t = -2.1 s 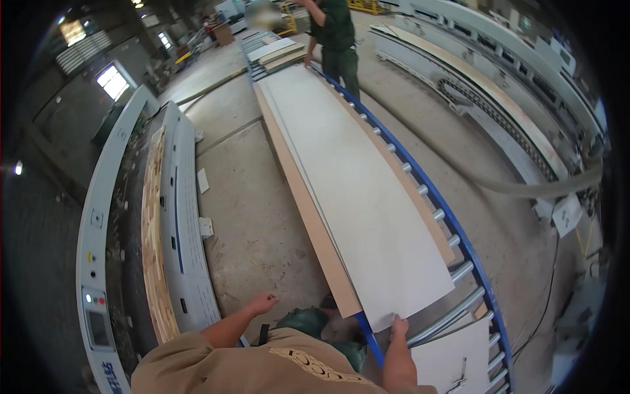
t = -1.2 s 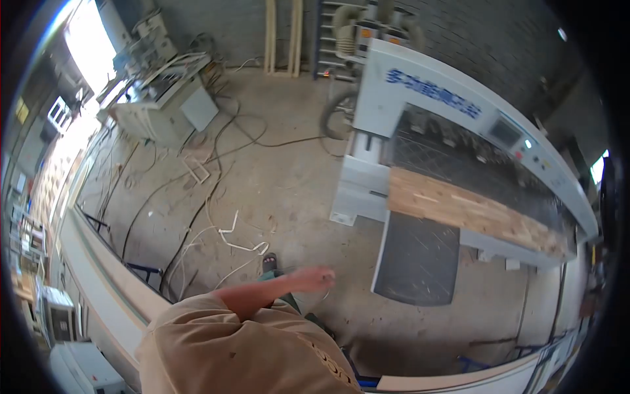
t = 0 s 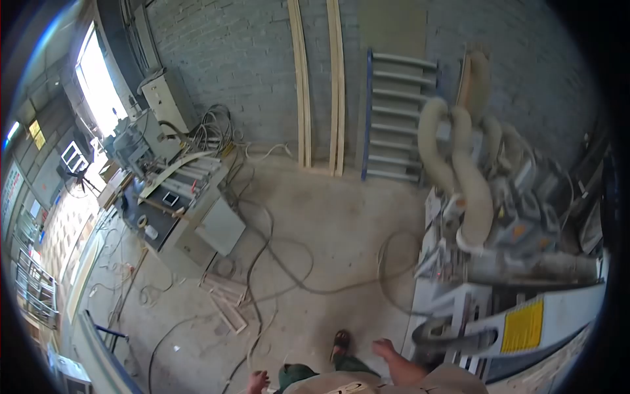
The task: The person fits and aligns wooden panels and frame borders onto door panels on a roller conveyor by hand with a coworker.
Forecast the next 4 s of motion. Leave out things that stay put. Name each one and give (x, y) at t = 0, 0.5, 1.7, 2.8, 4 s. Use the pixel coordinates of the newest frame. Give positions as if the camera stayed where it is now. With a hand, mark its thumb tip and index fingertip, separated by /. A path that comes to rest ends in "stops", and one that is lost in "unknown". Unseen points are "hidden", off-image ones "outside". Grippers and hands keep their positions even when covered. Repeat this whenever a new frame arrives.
long rectangular wooden frame: (334, 87) (334, 87) (332, 34) (332, 26) (341, 41)
long rectangular wooden frame: (342, 87) (342, 87) (336, 34) (334, 26) hidden

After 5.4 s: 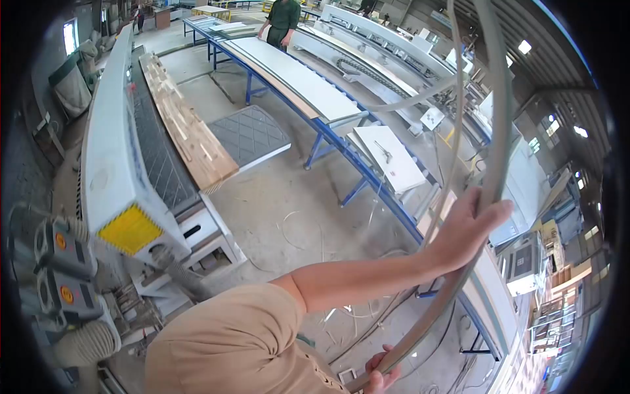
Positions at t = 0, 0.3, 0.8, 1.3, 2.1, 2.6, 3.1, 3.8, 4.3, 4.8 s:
long rectangular wooden frame: (489, 192) (421, 112) (369, 62) (326, 40) (289, 45) (267, 43) (257, 49) (265, 61) (271, 67) (273, 53)
long rectangular wooden frame: hidden hidden hidden hidden (312, 57) (293, 52) (285, 52) (292, 63) (300, 69) (299, 55)
left hand: (506, 210)/(493, 212) (430, 109)/(426, 118) (374, 62)/(374, 69) (328, 38)/(331, 43) (287, 44)/(286, 47) (265, 41)/(264, 44) (254, 46)/(251, 49) (255, 60)/(254, 61) (266, 65)/(262, 67) (260, 46)/(264, 48)
right hand: (373, 373)/(380, 352) (399, 254)/(394, 246) (393, 124)/(390, 126) (353, 59)/(354, 66) (305, 53)/(308, 56) (278, 50)/(282, 51) (262, 52)/(267, 52) (275, 67)/(280, 66) (280, 70)/(282, 69) (279, 55)/(283, 55)

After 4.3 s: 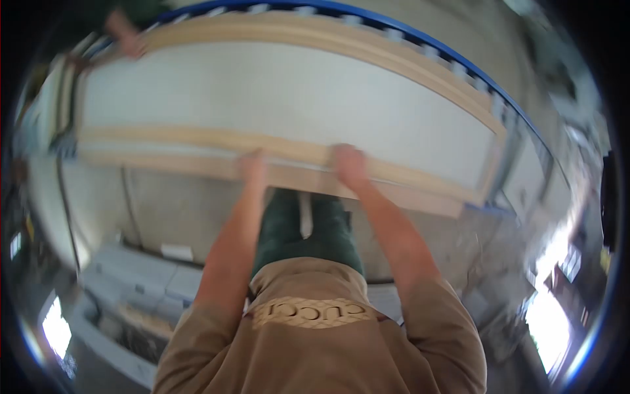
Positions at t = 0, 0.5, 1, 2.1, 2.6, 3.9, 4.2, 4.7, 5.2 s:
long rectangular wooden frame: (290, 150) (287, 169) (192, 264) (261, 267) (271, 262) (380, 255) stops
long rectangular wooden frame: (315, 39) (329, 41) (461, 241) stops
left hand: (261, 149)/(250, 151) (184, 159)/(198, 144) (120, 232)/(128, 223) (170, 238)/(175, 234) (174, 229)/(181, 227) (174, 216)/(188, 221) (173, 217)/(187, 222) (177, 219)/(190, 220) (179, 220)/(192, 222)
right hand: (344, 164)/(339, 151) (345, 197)/(347, 173) (378, 314)/(378, 279) (384, 294)/(378, 267) (388, 288)/(384, 261) (439, 284)/(439, 268) (437, 280)/(439, 264) (437, 279)/(440, 264) (439, 279)/(441, 259)

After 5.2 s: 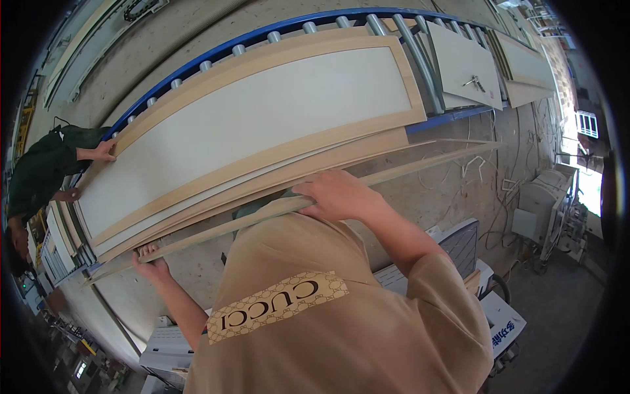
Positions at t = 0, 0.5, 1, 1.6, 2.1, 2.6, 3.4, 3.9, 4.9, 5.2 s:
long rectangular wooden frame: (254, 219) (181, 246) (176, 247) (223, 231) (257, 217) (296, 209) (415, 174) (417, 174) (413, 171) (413, 169)
long rectangular wooden frame: (246, 164) (246, 164) (246, 164) (246, 164) (246, 164) (246, 164) (336, 121) (338, 119) (335, 124) (334, 125)
left hand: (133, 251)/(141, 250) (134, 254)/(140, 258) (133, 256)/(139, 253) (135, 256)/(138, 248) (134, 252)/(137, 249) (265, 235)/(264, 213) (367, 181)/(374, 160) (368, 181)/(374, 159) (368, 173)/(373, 154) (369, 171)/(374, 152)
right hand: (305, 211)/(301, 191) (301, 216)/(288, 194) (298, 214)/(283, 194) (297, 217)/(287, 195) (305, 213)/(309, 197) (314, 218)/(314, 192) (418, 116)/(409, 103) (417, 115)/(411, 108) (417, 82)/(417, 83) (417, 83)/(417, 84)

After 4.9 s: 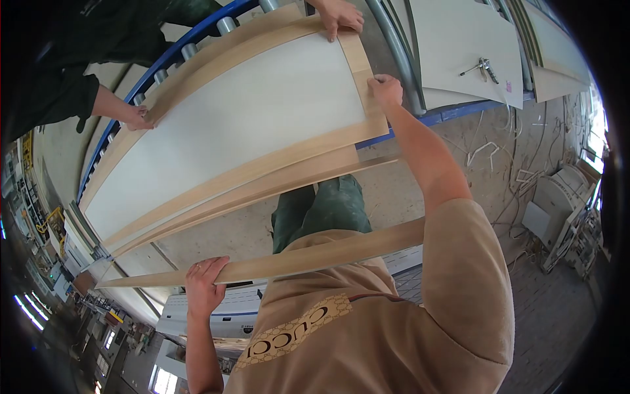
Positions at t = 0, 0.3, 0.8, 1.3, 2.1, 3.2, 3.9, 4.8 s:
long rectangular wooden frame: (290, 262) (290, 261) (288, 261) (286, 261) (218, 275) (174, 276) (158, 279) (161, 280)
long rectangular wooden frame: (231, 180) (229, 181) (225, 182) (223, 183) (196, 196) (139, 268) stops
left hand: (218, 281)/(226, 260) (218, 281)/(225, 259) (217, 282)/(225, 262) (214, 283)/(221, 264) (214, 280)/(210, 271) (208, 294)/(197, 283) (146, 288)/(148, 284) (145, 290)/(149, 289)
right hand: (371, 80)/(376, 78) (371, 81)/(376, 81) (368, 82)/(374, 81) (363, 83)/(370, 82) (361, 85)/(367, 81) (234, 293)/(230, 271) (227, 297)/(224, 277) (228, 292)/(227, 271)

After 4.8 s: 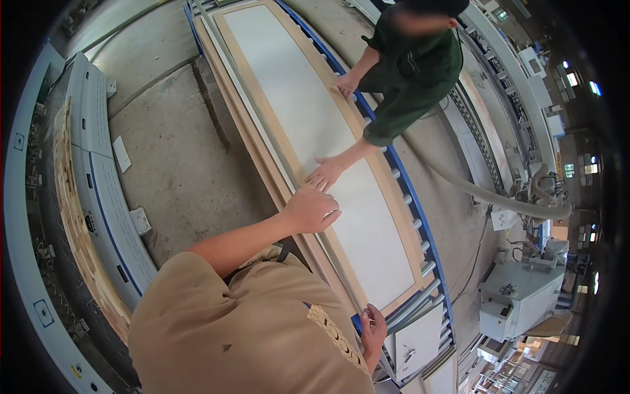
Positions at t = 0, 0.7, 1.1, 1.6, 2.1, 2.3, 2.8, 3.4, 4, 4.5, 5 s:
long rectangular wooden frame: (305, 207) (299, 207) (299, 209) (316, 218) (336, 237) (350, 265) (359, 281) (374, 298) (369, 280) stops
long white panel with pink sticker: hidden (325, 179) (325, 179) (325, 179) (325, 179) (325, 179) (325, 179) (325, 179) (325, 179) (353, 195) (362, 201)
left hand: (337, 212)/(331, 213) (336, 214)/(329, 215) (337, 214)/(331, 215) (344, 213)/(340, 213) (347, 216)/(345, 214) (347, 220)/(344, 216) (354, 243)/(350, 238) (385, 284)/(383, 280) (378, 279)/(360, 256) (380, 281)/(365, 260) (378, 281)/(363, 260)
right hand: (364, 314)/(371, 307) (357, 318)/(368, 308) (358, 316)/(370, 307) (363, 314)/(376, 306) (367, 315)/(379, 307) (366, 318)/(377, 310) (376, 324)/(383, 315) (425, 326)/(424, 321) (413, 285)/(414, 287) (412, 278)/(407, 280) (420, 271)/(413, 271)

